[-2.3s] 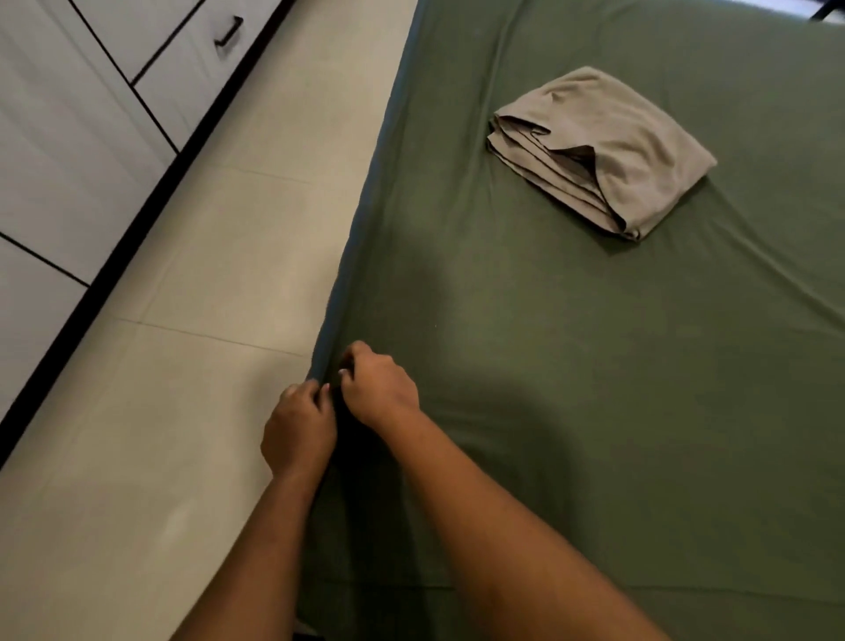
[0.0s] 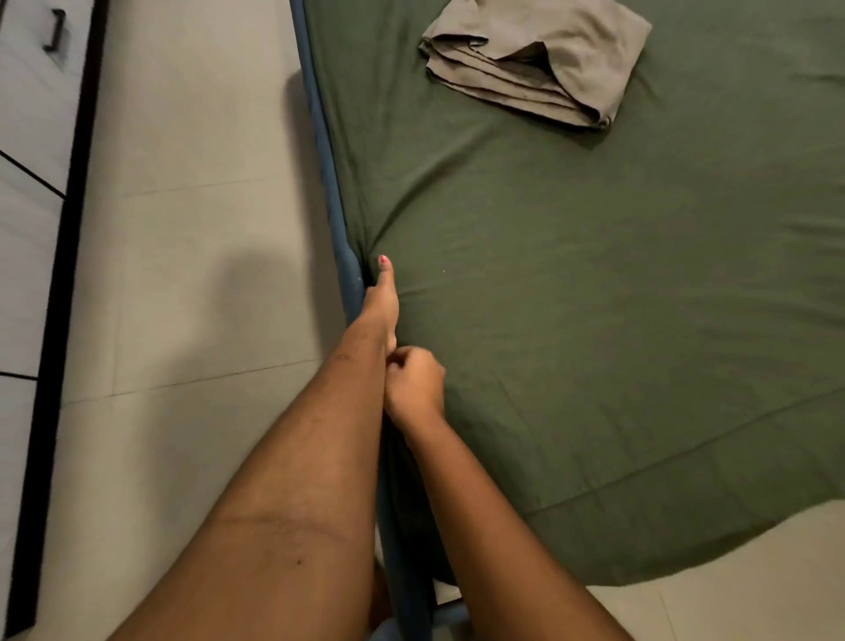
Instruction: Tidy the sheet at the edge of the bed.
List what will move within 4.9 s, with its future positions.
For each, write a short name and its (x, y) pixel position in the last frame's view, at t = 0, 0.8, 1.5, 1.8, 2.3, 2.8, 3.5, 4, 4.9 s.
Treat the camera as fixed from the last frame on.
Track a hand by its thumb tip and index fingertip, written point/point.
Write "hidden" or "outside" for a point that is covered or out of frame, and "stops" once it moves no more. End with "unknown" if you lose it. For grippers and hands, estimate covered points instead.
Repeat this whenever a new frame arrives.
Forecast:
green bed sheet: (607, 251) (442, 123) (421, 21) (440, 3) outside outside outside outside outside
left hand: (383, 248)/(384, 287) (329, 197)/(340, 203) (326, 141)/(338, 142) (334, 134)/(342, 141) (342, 124)/(349, 121) outside outside outside outside
right hand: (389, 365)/(378, 368) (328, 216)/(342, 244) (342, 143)/(356, 157) (331, 138)/(325, 153) (341, 112)/(327, 144) (300, 3)/(292, 3) outside outside outside

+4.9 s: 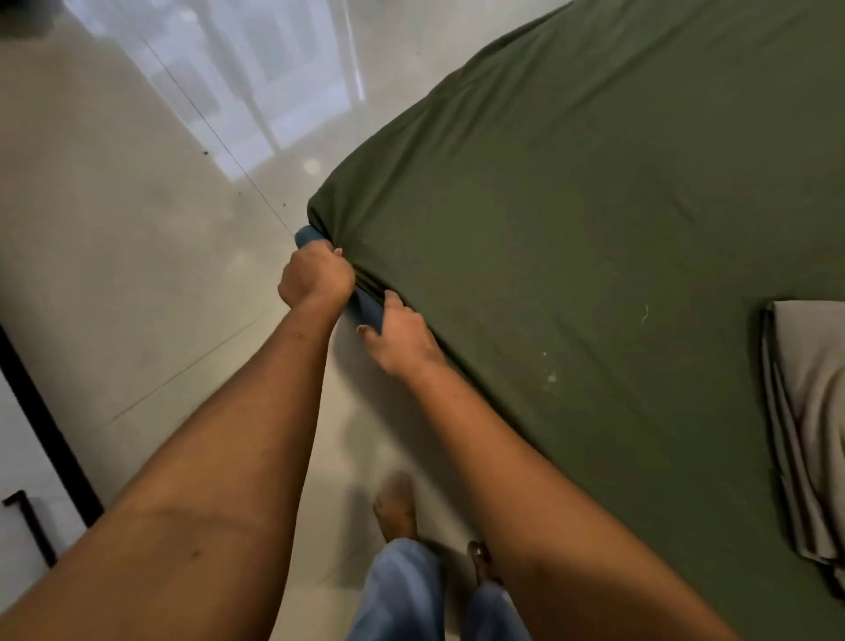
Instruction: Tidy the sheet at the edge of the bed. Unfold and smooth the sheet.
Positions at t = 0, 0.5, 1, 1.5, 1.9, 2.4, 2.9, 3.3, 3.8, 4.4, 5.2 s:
green bed sheet: (621, 251) (604, 238) (627, 229) (643, 259) (709, 337) outside stops
beige sheet: (812, 430) (812, 430) (812, 430) (812, 430) (812, 430) (812, 430) outside outside outside hidden hidden
left hand: (331, 247)/(324, 252) (347, 183)/(337, 177) (335, 168)/(330, 169) (361, 225)/(358, 227) (403, 253)/(427, 260) (679, 424)/(645, 385) outside/(823, 508) outside unknown
right hand: (362, 323)/(389, 292) (349, 298)/(369, 299) (336, 306)/(366, 275) (379, 315)/(380, 312) (411, 377)/(417, 372) (679, 451)/(671, 445) outside outside unknown

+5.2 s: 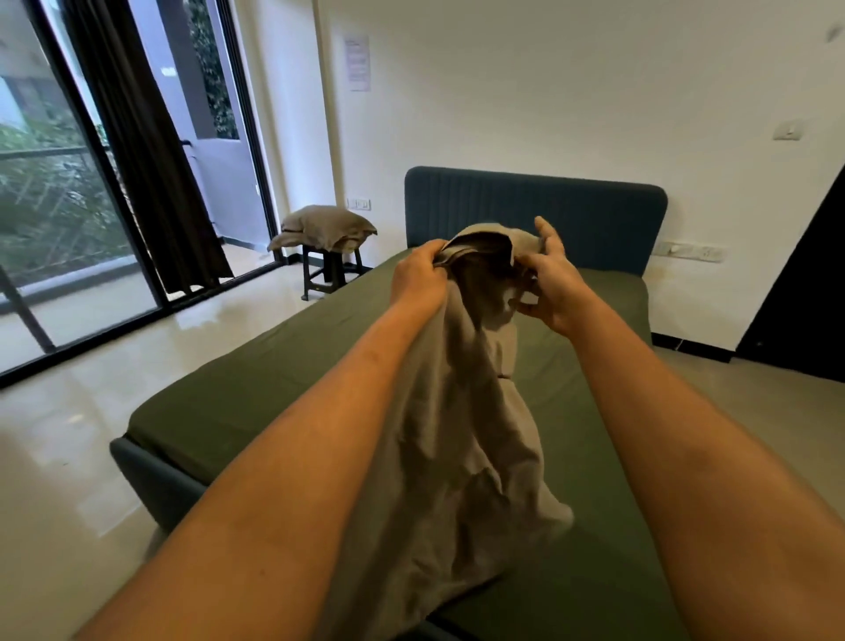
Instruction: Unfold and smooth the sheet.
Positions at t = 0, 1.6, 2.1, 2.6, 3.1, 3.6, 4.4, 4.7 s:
beige sheet: (456, 423) hidden (545, 396) (613, 396) (576, 388) (565, 441) (615, 343) (663, 365)

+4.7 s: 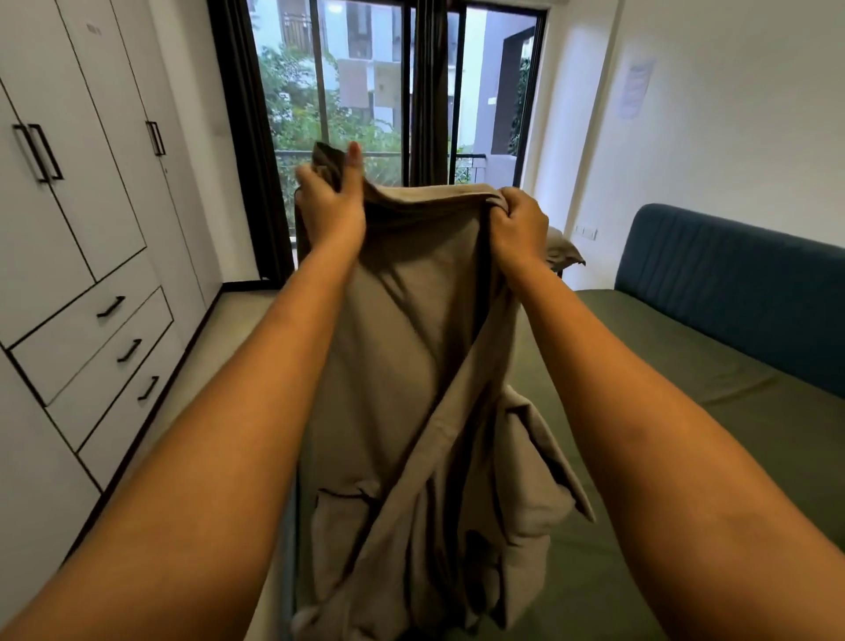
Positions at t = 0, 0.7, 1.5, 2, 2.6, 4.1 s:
beige sheet: (422, 403) (440, 396) (426, 187) (465, 348) (516, 393) (519, 417)
left hand: (354, 145)/(327, 167) (415, 196)/(425, 198) (231, 30)/(235, 30) (468, 204)/(466, 187) (460, 174)/(471, 170) (486, 296)/(478, 299)
right hand: (498, 205)/(489, 216) (479, 300)/(481, 295) outside (474, 182)/(472, 189) (542, 368)/(540, 358) (537, 370)/(512, 346)

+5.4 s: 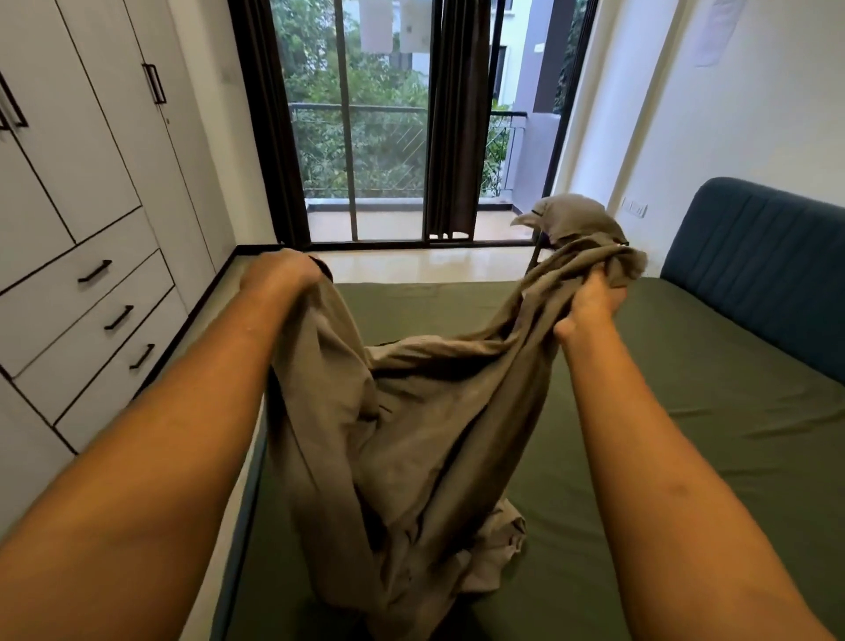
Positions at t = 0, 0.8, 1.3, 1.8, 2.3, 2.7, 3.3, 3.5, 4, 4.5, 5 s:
beige sheet: (416, 443) (409, 460) (414, 444) (416, 435) (408, 419) (408, 454) (422, 451) (426, 454) (430, 463) (422, 477) (424, 403)
left hand: (312, 277)/(297, 280) (427, 314)/(414, 321) (399, 334)/(388, 329) (368, 322)/(370, 315) (338, 267)/(346, 256) (345, 267)/(352, 271) (400, 273)/(413, 276) (394, 277)/(409, 281) (397, 274)/(411, 281) (424, 287)/(426, 270) (411, 173)/(448, 145)
right hand: (588, 257)/(587, 257) (404, 304)/(398, 308) (472, 266)/(472, 268) (455, 265)/(454, 268) (461, 251)/(454, 249) (459, 268)/(470, 272) (408, 297)/(409, 274) (401, 298)/(411, 273) (420, 270)/(410, 281) (437, 292)/(417, 271) (417, 258)/(417, 250)

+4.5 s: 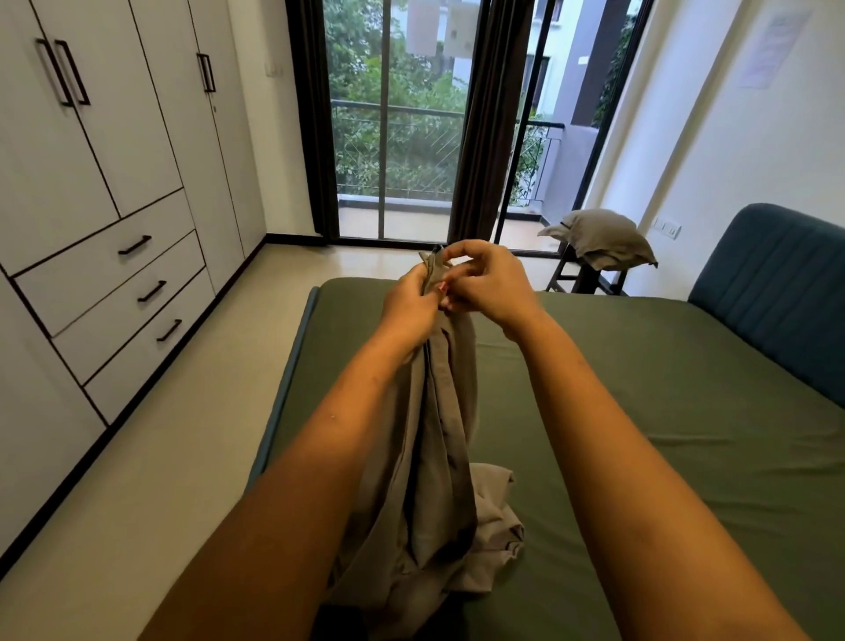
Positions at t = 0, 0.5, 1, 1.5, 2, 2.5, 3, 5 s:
beige sheet: (425, 463) (434, 388) (404, 330) (435, 351) (415, 373) (418, 392) (410, 400) (378, 351)
left hand: (444, 280)/(448, 264) (442, 166)/(480, 142) (349, 4)/outside (458, 192)/(454, 178) (418, 210)/(403, 206) (407, 253)/(408, 243) (305, 246)/(295, 232) (314, 202)/(308, 209)
right hand: (457, 286)/(439, 263) (440, 247)/(441, 242) (463, 377)/(460, 370) (462, 141)/(458, 134) (491, 229)/(491, 226) (564, 264)/(558, 256) (630, 296)/(633, 290) (478, 209)/(478, 211)

